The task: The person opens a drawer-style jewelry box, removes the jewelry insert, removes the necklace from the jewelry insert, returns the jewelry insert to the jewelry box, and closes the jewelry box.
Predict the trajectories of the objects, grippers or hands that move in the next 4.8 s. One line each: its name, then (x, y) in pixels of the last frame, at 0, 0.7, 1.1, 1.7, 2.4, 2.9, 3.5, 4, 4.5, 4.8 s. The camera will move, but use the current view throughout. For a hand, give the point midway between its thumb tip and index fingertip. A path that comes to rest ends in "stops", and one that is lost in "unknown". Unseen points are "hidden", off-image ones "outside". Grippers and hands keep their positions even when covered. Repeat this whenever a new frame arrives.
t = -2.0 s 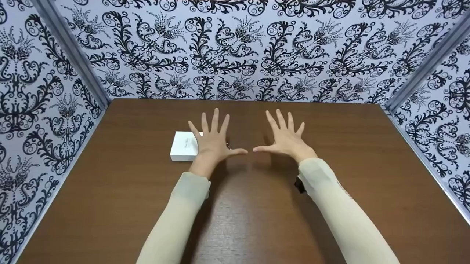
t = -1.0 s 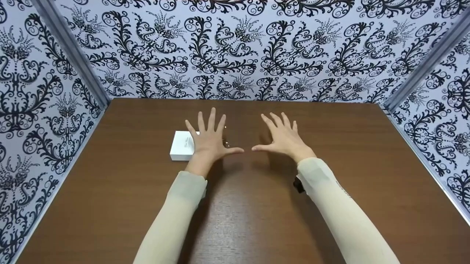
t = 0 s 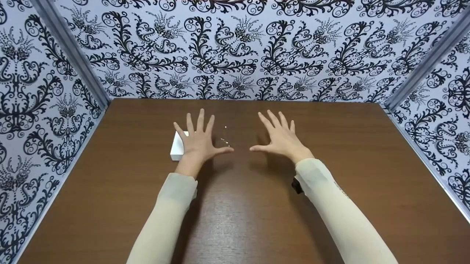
white drawer-style jewelry box: (183, 145) (183, 145) (183, 145) (183, 145) (183, 145) (183, 145) (189, 145) (191, 147) (193, 147) (195, 148)

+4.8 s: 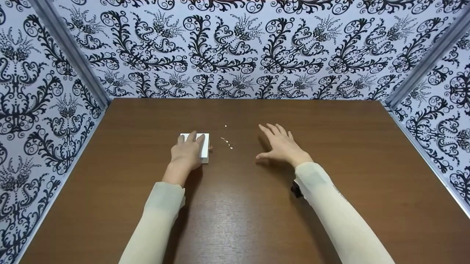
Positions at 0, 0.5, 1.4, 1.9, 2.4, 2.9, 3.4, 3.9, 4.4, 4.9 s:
white drawer-style jewelry box: (195, 147) (197, 148) (202, 150) (205, 151) (208, 151) (211, 151) (215, 152) stops
left hand: (202, 147) (204, 149) (210, 151) (212, 152) (215, 152) (219, 154) (222, 154) (225, 156) stops
right hand: (259, 142) (257, 143) (253, 145) (251, 147) (249, 149) (244, 151) (242, 152) (240, 154) (238, 156) (236, 157)

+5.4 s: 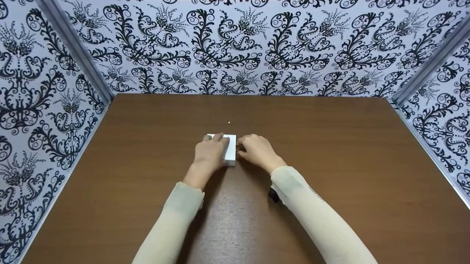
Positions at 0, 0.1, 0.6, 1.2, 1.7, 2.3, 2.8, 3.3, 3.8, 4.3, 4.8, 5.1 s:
right hand: (240, 153) (240, 153) (241, 153) (241, 152) (242, 153) (241, 151) (243, 151) (244, 152) (245, 151) (248, 151) (252, 150) (252, 150)

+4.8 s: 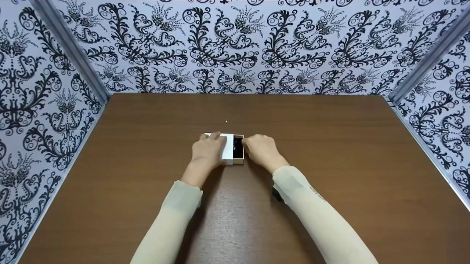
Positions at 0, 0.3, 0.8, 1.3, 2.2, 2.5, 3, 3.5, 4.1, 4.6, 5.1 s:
right hand: (249, 149) (249, 149) (250, 150) (252, 149) (255, 149) (255, 149) (256, 148) (258, 149) (260, 149) stops

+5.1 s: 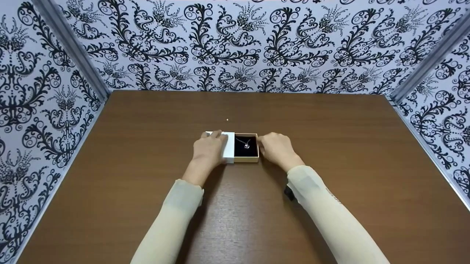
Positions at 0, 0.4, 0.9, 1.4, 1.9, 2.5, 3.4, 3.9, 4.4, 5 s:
right hand: (264, 149) (265, 149) (265, 150) (267, 150) (268, 150) (269, 151) (271, 152) (270, 150) (270, 144) (249, 147)

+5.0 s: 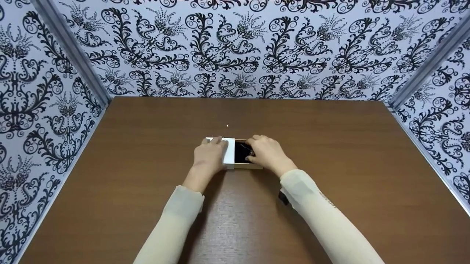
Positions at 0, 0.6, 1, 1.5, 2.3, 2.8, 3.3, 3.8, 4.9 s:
black jewelry insert with necklace: (246, 153) (246, 153) (245, 152) (245, 152) (247, 151) (248, 151) (249, 147) (250, 140) (241, 124)
left hand: (226, 155) (225, 155) (226, 155) (227, 157) (227, 156) (229, 159) (228, 158) (234, 147) (239, 128)
right hand: (248, 153) (246, 155) (247, 155) (245, 153) (249, 144) (251, 140) (254, 133) (256, 128) (261, 113)

